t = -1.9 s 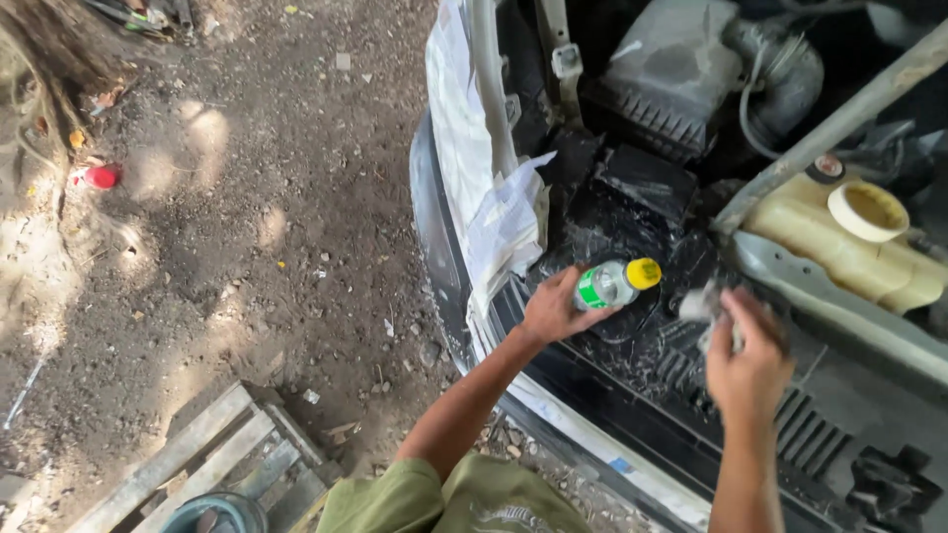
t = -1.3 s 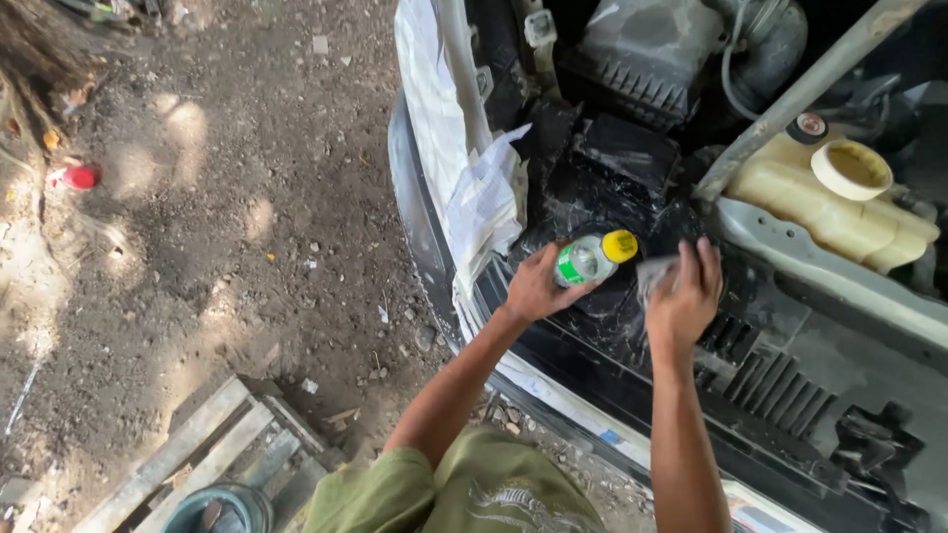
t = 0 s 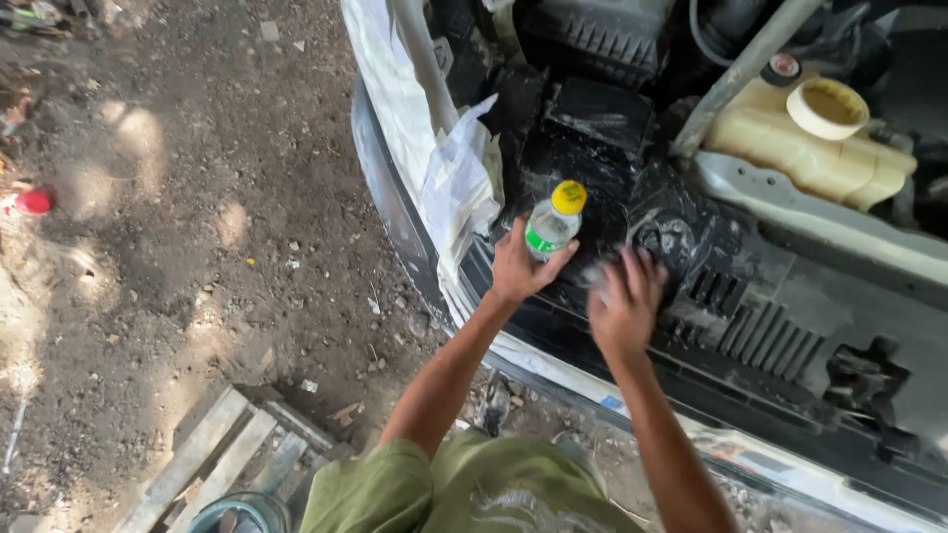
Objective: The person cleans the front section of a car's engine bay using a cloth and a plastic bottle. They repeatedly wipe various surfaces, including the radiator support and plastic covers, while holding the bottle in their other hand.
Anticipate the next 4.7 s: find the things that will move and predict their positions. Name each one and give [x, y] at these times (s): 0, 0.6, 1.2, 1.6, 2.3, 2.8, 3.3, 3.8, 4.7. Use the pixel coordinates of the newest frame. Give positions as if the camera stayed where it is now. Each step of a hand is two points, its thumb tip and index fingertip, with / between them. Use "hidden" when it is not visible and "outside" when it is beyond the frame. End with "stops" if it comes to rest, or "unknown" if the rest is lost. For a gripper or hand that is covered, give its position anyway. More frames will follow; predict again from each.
Sprite bottle with yellow cap: [551, 227] [537, 223] [534, 221] [530, 222] [530, 216] [529, 218] [528, 215] [534, 211] [538, 216]
gray cleaning cloth: [603, 278] [697, 226] [750, 245] [782, 274] [933, 349] [873, 329] [930, 335] [737, 332] [712, 331]
left hand: [574, 253]/[536, 218] [565, 238]/[529, 218] [565, 240]/[528, 220] [564, 238]/[525, 220] [564, 231]/[522, 219] stops
right hand: [591, 286]/[596, 264] [680, 250]/[694, 227] [749, 263]/[766, 247] [792, 261]/[799, 257] [947, 313]/outside [867, 299]/[877, 305] [899, 326]/[926, 316] [719, 350]/[758, 321] [693, 332]/[714, 317]

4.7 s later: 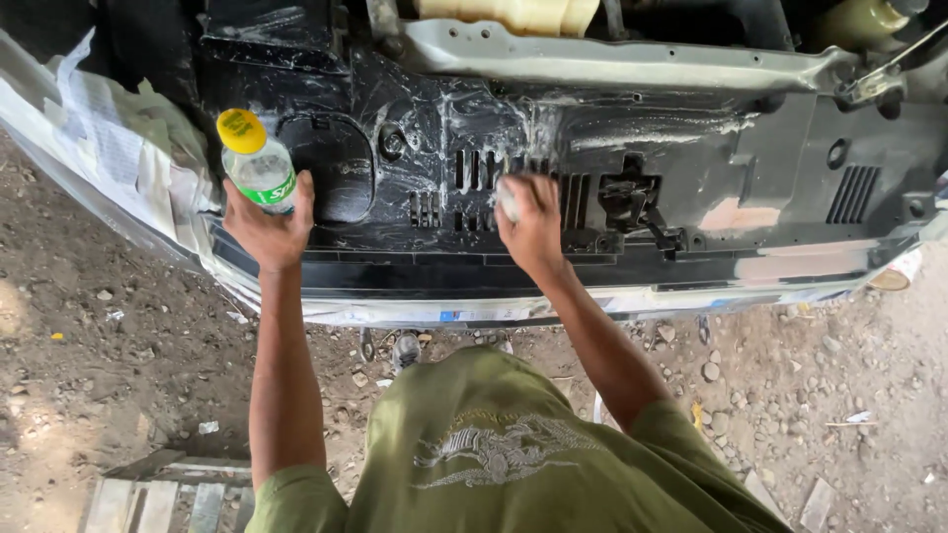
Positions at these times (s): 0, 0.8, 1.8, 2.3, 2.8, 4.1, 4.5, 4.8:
Sprite bottle with yellow cap: [261, 172] [241, 178] [283, 191] [652, 208] [674, 184] [442, 187] stops
gray cleaning cloth: [510, 198] [539, 220] [604, 235] [731, 231] [746, 194] [749, 85] [649, 99] [692, 94]
left hand: [306, 169]/[259, 175] [291, 172]/[233, 159] [344, 216]/[294, 181] [629, 242]/[612, 197] [651, 217]/[634, 175] [475, 192]/[444, 176] stops
right hand: [496, 207]/[503, 185] [536, 219]/[538, 193] [614, 224]/[608, 207] [760, 182]/[705, 175] [777, 152]/[735, 146] [731, 87]/[734, 64] [631, 138]/[642, 98] [671, 114]/[687, 85]

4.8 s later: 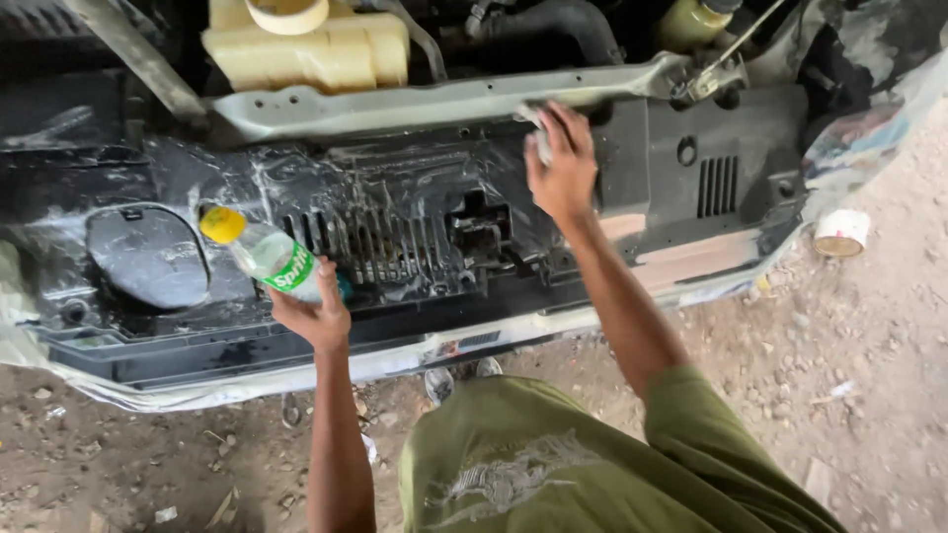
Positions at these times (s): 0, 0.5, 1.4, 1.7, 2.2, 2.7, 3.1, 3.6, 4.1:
Sprite bottle with yellow cap: [280, 262] [277, 267] [282, 253] [257, 258] [273, 268] [267, 250] [257, 258] [263, 259] [263, 253]
gray cleaning cloth: [538, 133] [547, 204] [551, 205] [609, 241] [581, 260] [612, 255] [558, 237] [636, 136] [636, 136]
left hand: [320, 260]/[287, 249] [319, 267]/[283, 251] [324, 262]/[296, 252] [303, 251]/[278, 248] [309, 262]/[275, 255] [310, 245]/[273, 241] stops
right hand: [524, 154]/[529, 126] [529, 214]/[536, 199] [554, 198]/[567, 184] [596, 234]/[600, 219] [577, 255]/[575, 224] [609, 260]/[601, 235] [554, 247]/[562, 229] [624, 132]/[639, 123] [621, 123]/[641, 129]

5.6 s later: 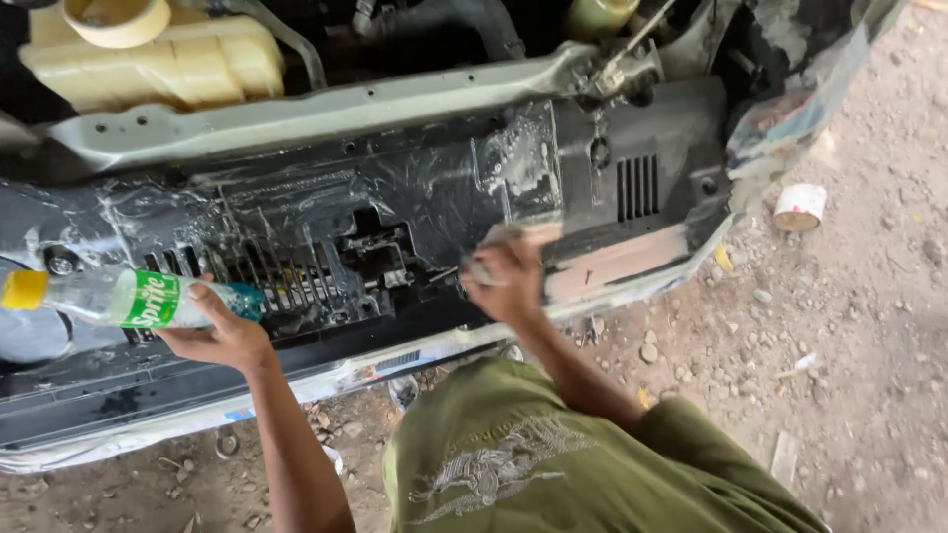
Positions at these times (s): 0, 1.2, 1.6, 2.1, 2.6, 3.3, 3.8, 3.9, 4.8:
Sprite bottle with yellow cap: [142, 299] [483, 235] [459, 212] [430, 208] [336, 196] [323, 240] [289, 305] [236, 367] [164, 371]
gray cleaning cloth: [489, 258] [566, 251] [559, 240] [552, 179] [457, 211] [428, 200] [454, 186] [381, 197] [328, 312]
left hand: [189, 289]/[154, 287] [464, 271]/[447, 221] [438, 248]/[420, 206] [427, 246]/[404, 201] [378, 238]/[333, 209] [359, 263]/[330, 253] [331, 317]/[305, 312] [281, 361]/[259, 359] [207, 367]/[190, 358]
right hand: [470, 260]/[484, 249] [600, 211]/[542, 201] [592, 200]/[556, 197] [568, 157]/[558, 135] [451, 229]/[450, 194] [434, 224]/[420, 199] [445, 204]/[435, 173] [385, 224]/[368, 190] [346, 339]/[323, 313]

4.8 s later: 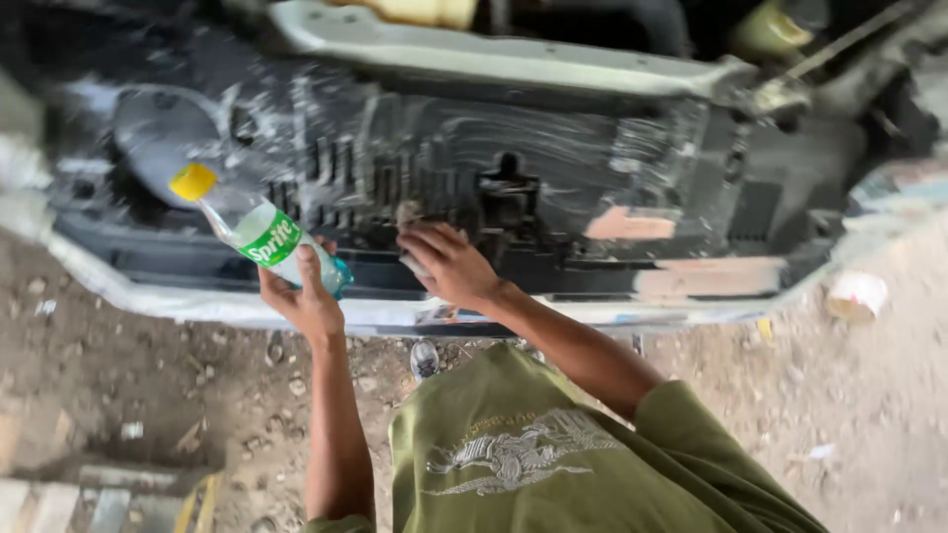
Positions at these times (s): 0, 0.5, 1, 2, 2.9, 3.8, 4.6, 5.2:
Sprite bottle with yellow cap: [267, 237] [457, 95] [572, 105] [613, 117] [615, 144] [612, 138] [623, 132] [623, 131]
gray cleaning cloth: [413, 237] [639, 131] [688, 160] [688, 210] [693, 245] [711, 230] [648, 253] [647, 252]
left hand: [305, 246]/[288, 235] [479, 129]/[458, 106] [601, 134]/[568, 121] [633, 157]/[590, 141] [620, 202]/[600, 155] [625, 192]/[580, 151] [631, 188]/[593, 137] [632, 188]/[588, 141]
right hand: [420, 267]/[409, 235] [615, 150]/[648, 104] [669, 163]/[690, 139] [677, 220]/[684, 199] [676, 248]/[676, 237] [695, 241]/[696, 231] [645, 249]/[645, 241] [642, 249]/[643, 241]

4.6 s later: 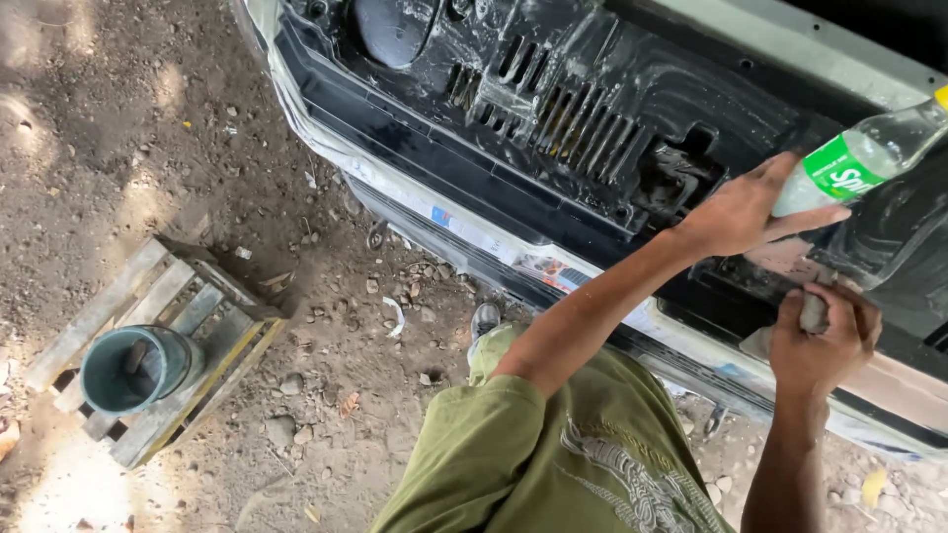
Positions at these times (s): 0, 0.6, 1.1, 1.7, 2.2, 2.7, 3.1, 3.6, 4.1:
Sprite bottle with yellow cap: [852, 163] [853, 162] [860, 150] [816, 179] [818, 180] [824, 181] [782, 160] [746, 160] [740, 160]
gray cleaning cloth: [803, 315] [802, 314] [771, 284] [785, 327] [881, 315] [866, 310] [851, 295] outside outside
left hand: [826, 228]/[809, 159] [828, 226]/[801, 162] [834, 235]/[799, 179] [802, 236]/[776, 179] [803, 235]/[767, 185] [799, 237]/[765, 185] [770, 213]/[744, 174] [748, 207]/[726, 174] [744, 205]/[722, 172]
right hand: [801, 310]/[807, 301] [797, 309]/[803, 300] [768, 283]/[782, 270] [795, 307]/[803, 301] [889, 291]/[889, 292] [854, 293]/[873, 307] [853, 271]/[865, 290] outside outside

